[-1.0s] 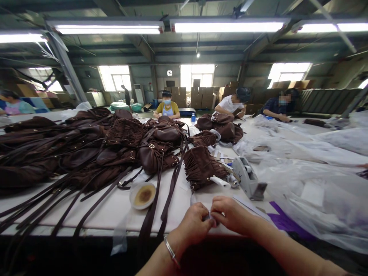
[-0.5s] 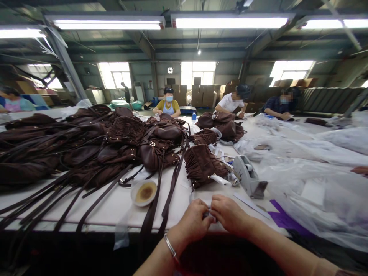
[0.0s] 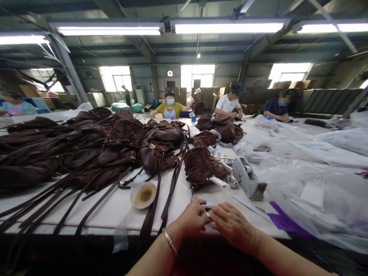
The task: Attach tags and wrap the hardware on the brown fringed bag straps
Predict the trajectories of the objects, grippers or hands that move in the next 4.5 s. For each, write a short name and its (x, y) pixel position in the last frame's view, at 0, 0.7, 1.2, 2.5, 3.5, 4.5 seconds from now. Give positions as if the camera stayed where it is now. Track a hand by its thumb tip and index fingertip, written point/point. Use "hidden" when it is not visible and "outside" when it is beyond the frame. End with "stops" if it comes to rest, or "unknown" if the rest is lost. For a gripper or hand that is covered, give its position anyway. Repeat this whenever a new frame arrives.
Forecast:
coiled plastic-wrapped strap: (208, 212) (209, 207) (209, 208) (208, 207) (205, 201) (206, 199)
left hand: (214, 220)/(211, 225) (212, 212)/(212, 219) (214, 215)/(210, 216) (208, 218)/(212, 215) (206, 211)/(210, 210) (208, 206)/(205, 213)
right hand: (213, 222)/(210, 222) (264, 174)/(261, 175) (258, 175)/(262, 180) (211, 213)/(217, 224) (211, 211)/(212, 215) (216, 210)/(213, 215)

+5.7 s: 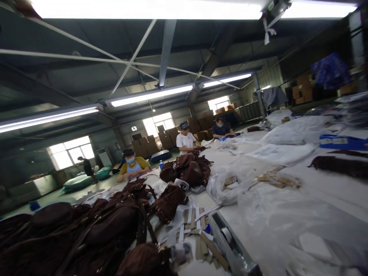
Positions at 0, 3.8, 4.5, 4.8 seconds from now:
brown fringed bag: (169, 202) outside outside outside
left hand: (182, 202)/(181, 199) outside outside outside

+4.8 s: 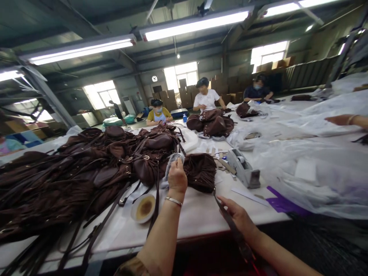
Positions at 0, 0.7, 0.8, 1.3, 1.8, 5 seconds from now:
plastic-sleeved bag strap: (174, 165) (181, 179) stops
brown bag strap with buckle: (231, 222) (216, 227) (219, 225) (218, 217) (223, 201) (232, 194)
left hand: (179, 168)/(179, 158) (219, 244)/(215, 225) (220, 246)/(216, 230) (214, 229)/(211, 223) (205, 229)/(210, 228) (189, 197)/(190, 206)
right hand: (222, 210)/(217, 197) (222, 228)/(216, 228) (223, 223)/(220, 226) (230, 207)/(228, 211) (210, 227)/(210, 229) (218, 213)/(221, 215)

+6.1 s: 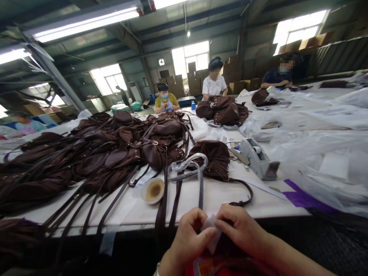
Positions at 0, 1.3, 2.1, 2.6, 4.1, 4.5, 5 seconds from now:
brown bag strap with buckle: (247, 196) (243, 196) (241, 197) (239, 197) (235, 198) (225, 207) (212, 208)
clear plastic sleeve: (212, 232) (217, 230) (221, 232) (225, 236) (219, 228) (213, 225) (200, 214)
left hand: (215, 230)/(208, 229) (216, 218)/(217, 226) (226, 218)/(230, 228) (225, 215)/(228, 232) (220, 213)/(225, 223) (211, 207)/(211, 209) (200, 218)/(203, 219)
right hand: (216, 221)/(222, 230) (231, 216)/(233, 220) (231, 221)/(232, 221) (230, 223)/(232, 222) (224, 221)/(226, 222) (226, 221)/(220, 222) (213, 216)/(212, 217)

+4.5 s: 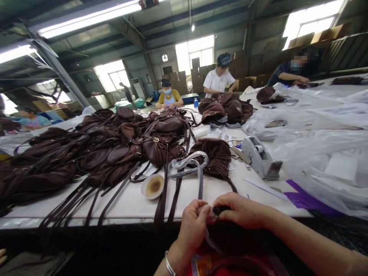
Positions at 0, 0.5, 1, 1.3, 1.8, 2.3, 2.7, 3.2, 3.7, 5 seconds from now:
brown bag strap with buckle: (223, 205) (210, 206) (210, 206) (210, 207) (211, 207) (213, 210) (212, 209) (215, 210) (220, 199) (225, 191)
clear plastic sleeve: (210, 222) (197, 211) (199, 210) (201, 210) (202, 209) (199, 209) (201, 210) (200, 208) (205, 194) (225, 191)
left hand: (209, 204)/(209, 207) (197, 214)/(200, 216) (197, 214)/(201, 215) (201, 218)/(205, 224) (205, 221)/(211, 224) (201, 217)/(205, 222) (204, 215)/(209, 223) (205, 218)/(210, 224) (218, 206)/(222, 208) (224, 195)/(225, 186)
right hand: (223, 219)/(218, 220) (211, 214)/(209, 214) (211, 212)/(208, 215) (210, 211)/(211, 213) (211, 210)/(210, 215) (219, 213)/(220, 215) (213, 213)/(217, 217) (223, 213)/(222, 213) (221, 198)/(225, 206) (238, 185)/(236, 185)

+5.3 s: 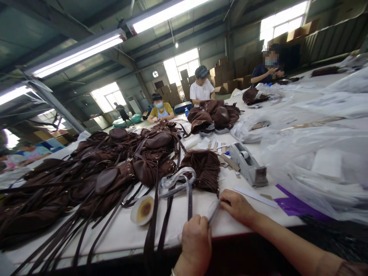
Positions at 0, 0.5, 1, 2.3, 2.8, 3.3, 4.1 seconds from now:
brown bag strap with buckle: (211, 216) (224, 221) (224, 218) (224, 220) (223, 213) (216, 218) (210, 223)
clear plastic sleeve: (212, 213) (222, 213) (224, 217) (223, 216) (223, 211) (216, 218) (210, 223)
left hand: (205, 228)/(207, 227) (227, 239)/(224, 228) (215, 193)/(217, 194) (228, 238)/(222, 234) (222, 224)/(220, 222) (203, 223)/(205, 226) (205, 215)/(204, 221)
right hand: (223, 202)/(222, 205) (222, 192)/(220, 194) (221, 192)/(220, 193) (223, 188)/(219, 187) (226, 219)/(228, 224) unknown

